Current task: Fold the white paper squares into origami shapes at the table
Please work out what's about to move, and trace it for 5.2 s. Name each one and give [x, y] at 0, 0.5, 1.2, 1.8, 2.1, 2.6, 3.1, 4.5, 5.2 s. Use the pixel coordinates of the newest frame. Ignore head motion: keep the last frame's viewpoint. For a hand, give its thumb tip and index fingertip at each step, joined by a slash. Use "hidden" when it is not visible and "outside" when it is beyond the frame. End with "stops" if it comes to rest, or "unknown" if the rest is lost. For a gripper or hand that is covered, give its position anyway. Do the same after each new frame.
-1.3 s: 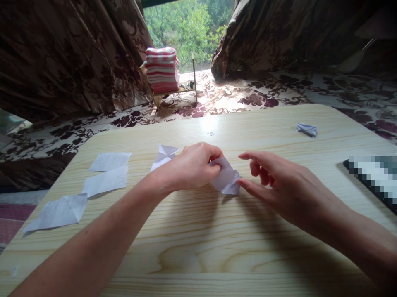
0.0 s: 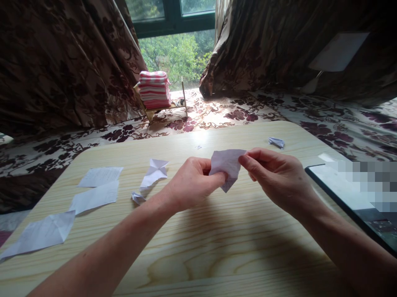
partly folded white paper square: [227, 167] [227, 167] [226, 166] [224, 164] [225, 159] [228, 167] [221, 171] [186, 255] [184, 254]
left hand: [227, 179]/[229, 187] [230, 171]/[228, 180] [229, 172]/[231, 178] [230, 172]/[235, 177] [236, 165]/[232, 172] [233, 175]/[232, 181] [232, 183]/[234, 186] [187, 259]/[194, 249] [185, 260]/[189, 248]
right hand: [237, 156]/[240, 169] [235, 157]/[239, 170] [227, 171]/[233, 176] [230, 169]/[239, 186] [224, 175]/[237, 187] [243, 156]/[246, 172] [232, 153]/[232, 171] [196, 263]/[198, 252] [203, 257]/[202, 249]

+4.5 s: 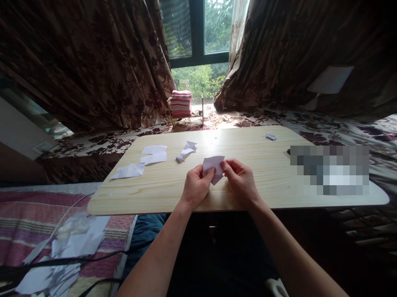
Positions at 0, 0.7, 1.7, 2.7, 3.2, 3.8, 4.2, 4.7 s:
partly folded white paper square: [214, 167] [213, 166] [212, 166] [212, 169] [212, 164] [221, 137] [223, 150] [222, 151]
left hand: [215, 168]/[217, 171] [214, 167]/[214, 168] [213, 167]/[213, 169] [213, 167]/[214, 169] [214, 165]/[215, 166] [229, 147]/[226, 148] [205, 97]/[208, 103] [221, 157]/[227, 159]
right hand: [220, 162]/[220, 168] [223, 161]/[222, 166] [222, 162]/[222, 167] [219, 165]/[219, 170] [221, 161]/[220, 169] [225, 135]/[234, 144] [228, 144]/[237, 152] [226, 147]/[234, 156]

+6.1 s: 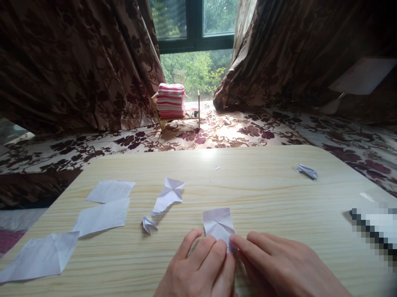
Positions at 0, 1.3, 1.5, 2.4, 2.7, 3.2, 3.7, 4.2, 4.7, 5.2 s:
partly folded white paper square: [219, 229] [219, 230] [220, 231] [220, 228] [220, 230] [224, 224] [249, 201] outside outside outside
left hand: [236, 281]/[232, 255] [222, 210]/[219, 219] [224, 209]/[218, 222] [225, 210]/[221, 223] [225, 210]/[220, 225] [217, 216]/[216, 224] [253, 217]/[240, 206] outside outside outside
right hand: [248, 255]/[239, 260] [238, 265]/[230, 267] [243, 269]/[227, 263] [251, 274]/[232, 272] [249, 274]/[231, 274] [241, 251]/[234, 250] [243, 225]/[249, 241] outside outside/[234, 257] unknown

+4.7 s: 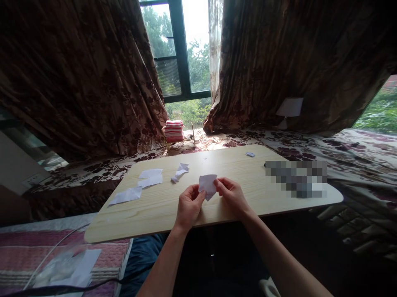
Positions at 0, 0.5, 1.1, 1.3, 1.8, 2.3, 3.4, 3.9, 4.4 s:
left hand: [208, 191]/[206, 186] [211, 195]/[211, 196] [205, 190]/[204, 189] [204, 187]/[204, 186] [206, 187]/[207, 187] [205, 186]/[206, 192] stops

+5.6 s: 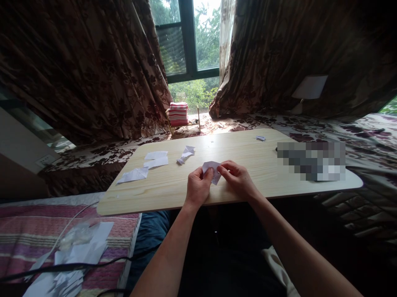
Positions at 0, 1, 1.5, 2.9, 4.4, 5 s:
left hand: [213, 168]/[213, 176] [210, 169]/[213, 167] [210, 170]/[213, 170] [218, 172]/[218, 173] stops

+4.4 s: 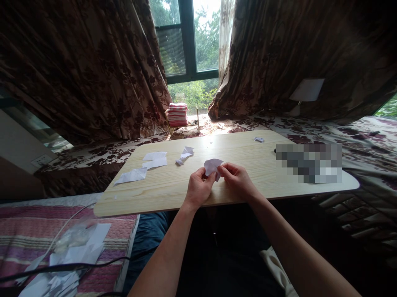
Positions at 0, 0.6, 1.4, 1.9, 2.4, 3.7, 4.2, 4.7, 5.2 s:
partly folded white paper square: [213, 168] [213, 168] [215, 168] [223, 164] [223, 165] [222, 161] [224, 163] [227, 161] [221, 158]
left hand: [216, 172]/[217, 174] [217, 172]/[217, 174] [217, 170]/[218, 171] [226, 164]/[226, 168] [223, 168]/[226, 165] [227, 165]/[225, 162] [228, 167]/[228, 166] [229, 167]/[226, 173] [224, 163]/[222, 170]

